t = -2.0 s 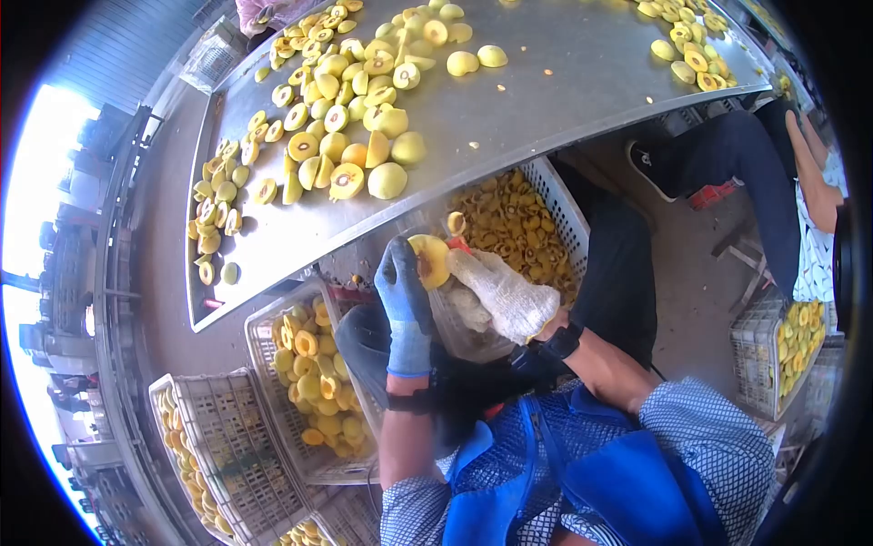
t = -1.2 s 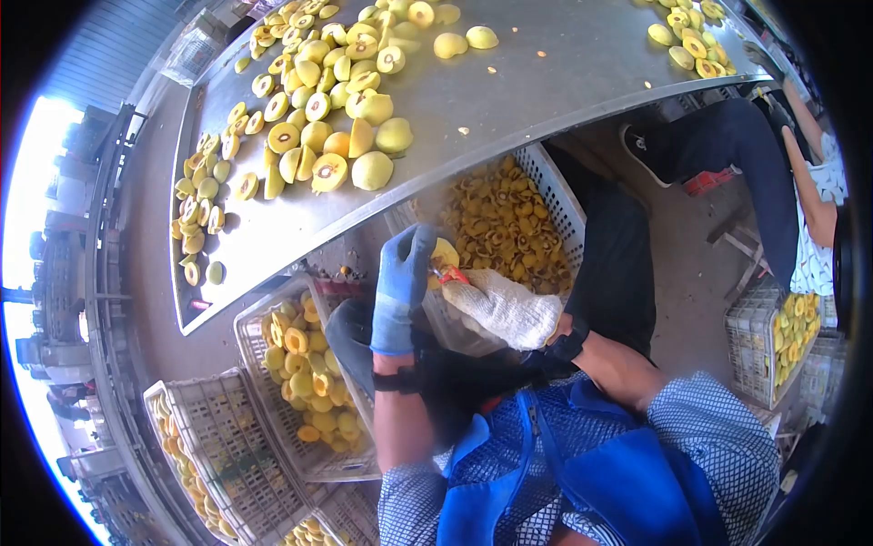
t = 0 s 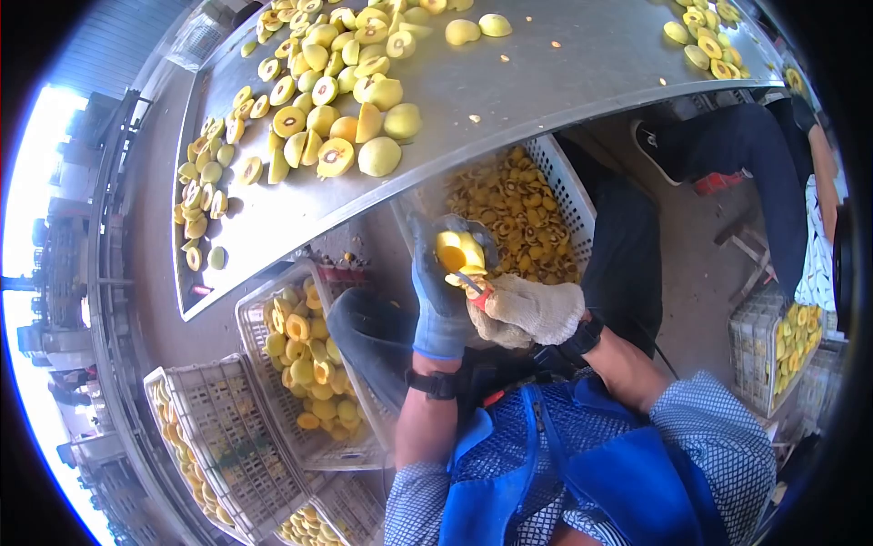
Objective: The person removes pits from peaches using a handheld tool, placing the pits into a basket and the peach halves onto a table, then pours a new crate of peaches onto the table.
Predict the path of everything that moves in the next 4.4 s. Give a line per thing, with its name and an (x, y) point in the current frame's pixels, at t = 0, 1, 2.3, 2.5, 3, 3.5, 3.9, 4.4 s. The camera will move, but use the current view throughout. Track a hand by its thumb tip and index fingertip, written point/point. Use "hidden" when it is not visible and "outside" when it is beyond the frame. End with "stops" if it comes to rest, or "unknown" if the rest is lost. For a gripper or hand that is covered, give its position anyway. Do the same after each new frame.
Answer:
red-handled pitting tool: (472, 287) (440, 222) (442, 259) (451, 271) (484, 278) (498, 230) (471, 231) (456, 231)
golden peach half: (336, 157) (345, 182) (441, 232) (459, 243) (408, 257) hidden hidden hidden
large yellow-green peach half: (379, 156) (379, 156) (379, 156) (379, 156) (379, 156) (390, 146) (387, 189) (434, 217)
left hand: (409, 220)/(470, 226) (349, 182)/(328, 166) (420, 203)/(446, 210) (430, 210)/(465, 218) (368, 233)/(390, 220) (405, 158)/(377, 134) (356, 194)/(373, 169) (405, 212)/(421, 196)
right hand: (484, 296)/(476, 318) (440, 240)/(440, 246) (448, 268)/(445, 299) (459, 276)/(449, 299) (492, 288)/(491, 309) (500, 234)/(501, 268) (471, 250)/(473, 253) (451, 250)/(457, 249)

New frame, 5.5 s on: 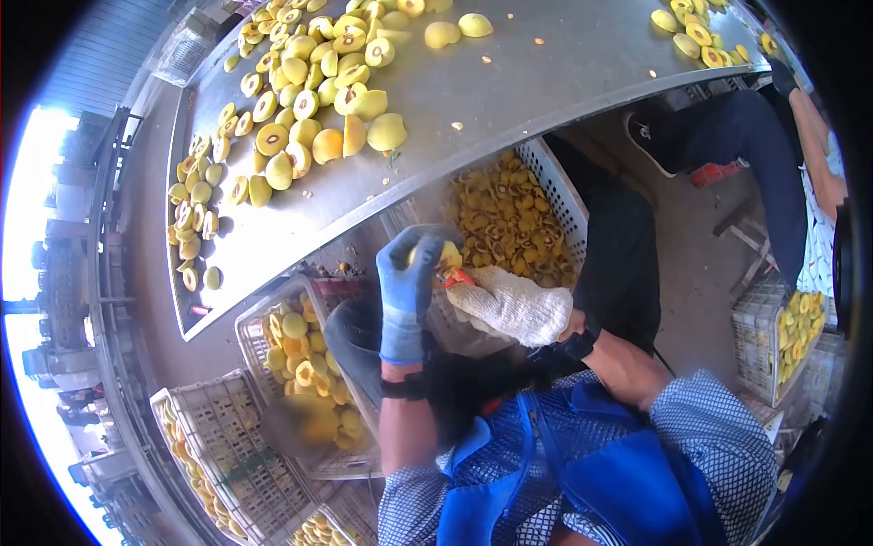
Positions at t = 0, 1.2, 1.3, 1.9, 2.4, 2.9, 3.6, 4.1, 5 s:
red-handled pitting tool: (456, 277) (458, 281) (456, 282) (472, 290) (471, 292) (477, 297) (479, 296) (489, 248) (468, 225)
large yellow-green peach half: (439, 257) (463, 253) (461, 253) (468, 265) (472, 267) (476, 270) (477, 263) hidden hidden
yellow peach half: (353, 135) (353, 135) (353, 135) (353, 135) (353, 135) (353, 135) (353, 135) (353, 135) (430, 236)
left hand: (437, 233)/(448, 233) (440, 222)/(467, 232) (432, 222)/(462, 230) (436, 231)/(472, 236) (456, 239)/(480, 244) (445, 239)/(491, 248) (435, 229)/(481, 236) (272, 277)/(264, 275) (418, 255)/(401, 204)
right hand: (451, 295)/(458, 313) (463, 291)/(460, 323) (464, 290)/(463, 324) (478, 296)/(478, 326) (473, 306)/(469, 329) (481, 302)/(478, 338) (477, 309)/(479, 327) (494, 251)/(499, 286) (453, 242)/(447, 263)

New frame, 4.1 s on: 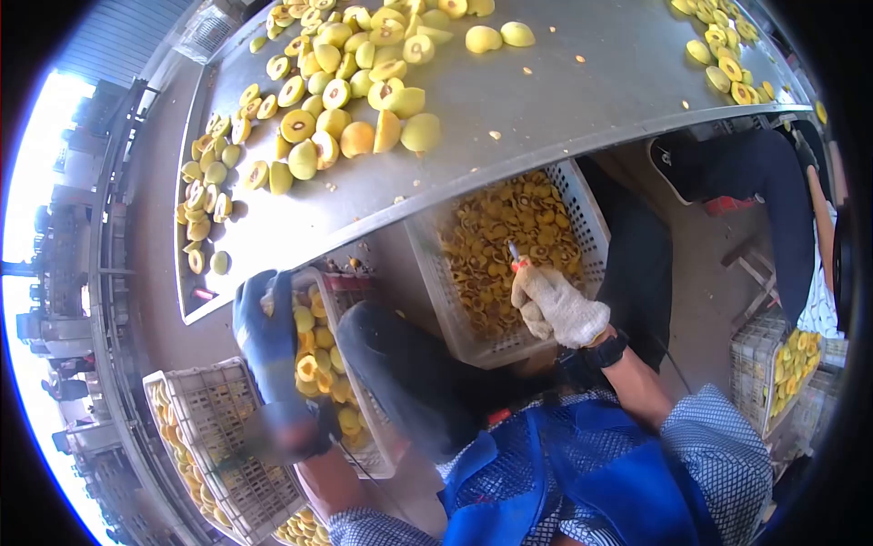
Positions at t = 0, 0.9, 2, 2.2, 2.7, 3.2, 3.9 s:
red-handled pitting tool: (520, 263) (511, 242) (493, 296) (494, 284) (491, 314) (529, 270) (552, 253)
yellow peach half: (386, 131) (473, 250) (471, 277) (477, 264) (496, 287) (350, 297) hidden
left hand: (292, 272)/(283, 269) (462, 269)/(446, 213) (440, 237)/(473, 247) (445, 250)/(480, 234) (484, 265)/(507, 269) (331, 282)/(337, 276) (436, 141)/(421, 111)
right hand: (525, 268)/(525, 303) (497, 258)/(484, 277) (485, 312)/(488, 313) (500, 295)/(491, 321) (502, 315)/(502, 352) (540, 283)/(537, 318) (554, 264)/(548, 292)

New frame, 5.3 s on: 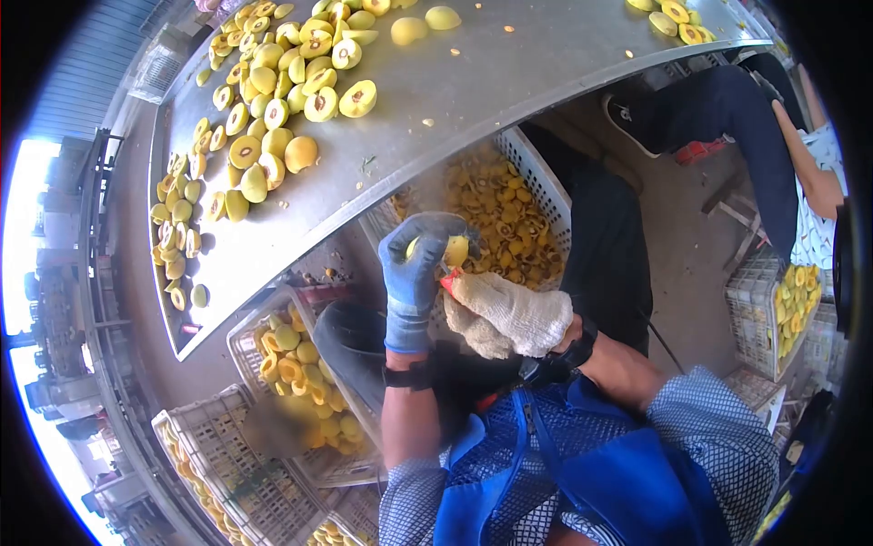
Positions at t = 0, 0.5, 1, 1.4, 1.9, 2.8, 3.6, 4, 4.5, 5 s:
red-handled pitting tool: (450, 278) (477, 299) (459, 249) (452, 229) (416, 245) (479, 281) (448, 232) (413, 234) (434, 234) (432, 264)
yellow-green peach half: (443, 250) (399, 261) hidden hidden hidden hidden hidden hidden hidden hidden
orange peach half: (301, 153) (301, 153) (298, 151) (297, 190) (394, 226) (383, 256) hidden hidden hidden hidden
yellow-green peach half: (236, 205) (236, 205) (236, 205) (236, 205) (236, 205) (236, 205) (237, 212) (381, 250) (391, 262) (410, 257)
left hand: (441, 231)/(457, 225) (340, 241)/(391, 224) (307, 162)/(291, 137) (296, 190)/(293, 164) (346, 216)/(381, 203) (315, 241)/(361, 227) (231, 211)/(225, 198) (338, 246)/(378, 233) (330, 252)/(394, 240) (354, 239)/(412, 242)
right hand: (459, 285)/(461, 323) (483, 307)/(485, 339) (462, 252)/(472, 279) (461, 245)/(467, 267) (415, 266)/(430, 258) (486, 281)/(487, 309) (446, 249)/(456, 266) (395, 265)/(402, 250) (425, 258)/(435, 242) (426, 285)/(444, 269)

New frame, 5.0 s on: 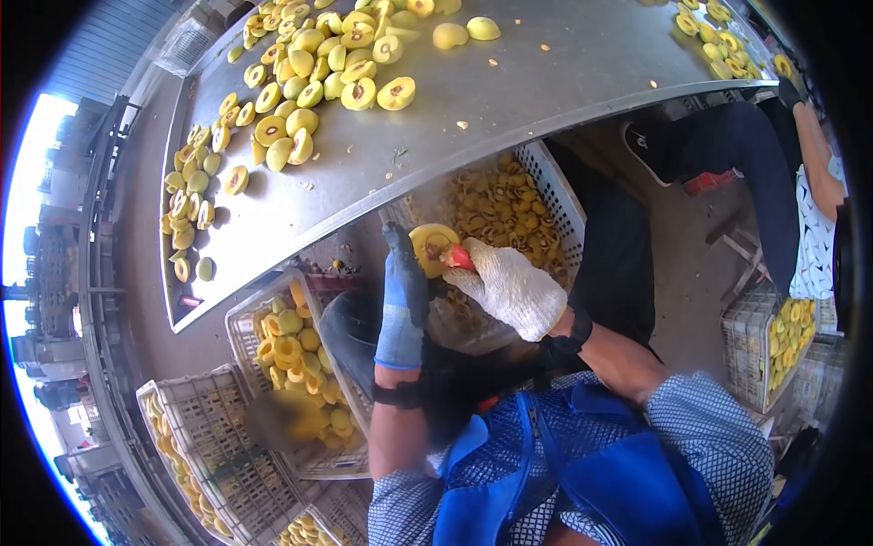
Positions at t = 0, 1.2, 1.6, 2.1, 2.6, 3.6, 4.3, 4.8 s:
red-handled pitting tool: (457, 257) (473, 265) (466, 268) (465, 276) (472, 285) (472, 240) (448, 186) (464, 236)
yellow-green peach half: (434, 250) (457, 245) (455, 247) (466, 248) (471, 252) hidden hidden hidden
golden peach half: (300, 146) (300, 146) (300, 146) (300, 146) (300, 146) (300, 146) (418, 209) (414, 250)
left hand: (383, 224)/(435, 236) (450, 221)/(465, 223) (454, 224)/(457, 219) (461, 219)/(476, 223) (435, 220)/(477, 225) (262, 248)/(249, 247) (424, 239)/(410, 195) (373, 243)/(403, 224)
right hand: (450, 275)/(468, 263) (469, 282)/(470, 290) (466, 281)/(465, 305) (472, 277)/(471, 306) (476, 295)/(474, 324) (474, 239)/(483, 270) (453, 203)/(450, 228) (459, 258)/(461, 247)

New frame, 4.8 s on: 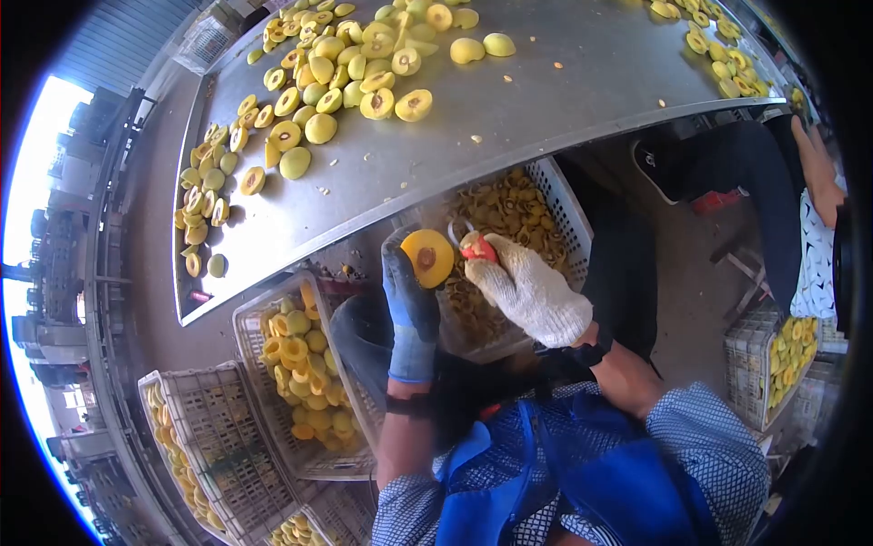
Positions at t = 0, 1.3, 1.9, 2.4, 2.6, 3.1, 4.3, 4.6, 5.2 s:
red-handled pitting tool: (475, 246) (509, 251) (520, 227) (464, 246) (466, 254) (470, 271) (493, 154) (471, 212) (474, 251)
golden peach half: (426, 257) (297, 310) hidden hidden hidden hidden hidden hidden hidden
yellow peach half: (413, 105) (413, 105) (423, 107) (442, 230) (449, 231) (477, 245) hidden hidden hidden
yellow peach half: (377, 104) (377, 104) (377, 104) (377, 104) (377, 104) (377, 104) (414, 157) (446, 221) (453, 230)
left hand: (387, 248)/(417, 232) (311, 298)/(297, 289) (431, 106)/(406, 90) (433, 224)/(416, 201) (420, 213)/(437, 201) (440, 214)/(479, 218) (422, 155)/(409, 129) (430, 209)/(445, 190) (418, 220)/(440, 207)
right hand: (470, 266)/(471, 256) (513, 254)/(512, 287) (521, 237)/(514, 254) (462, 261)/(471, 253) (457, 269)/(463, 264) (477, 274)/(466, 300) (477, 181)/(482, 176) (468, 229)/(471, 208) (468, 267)/(476, 259)

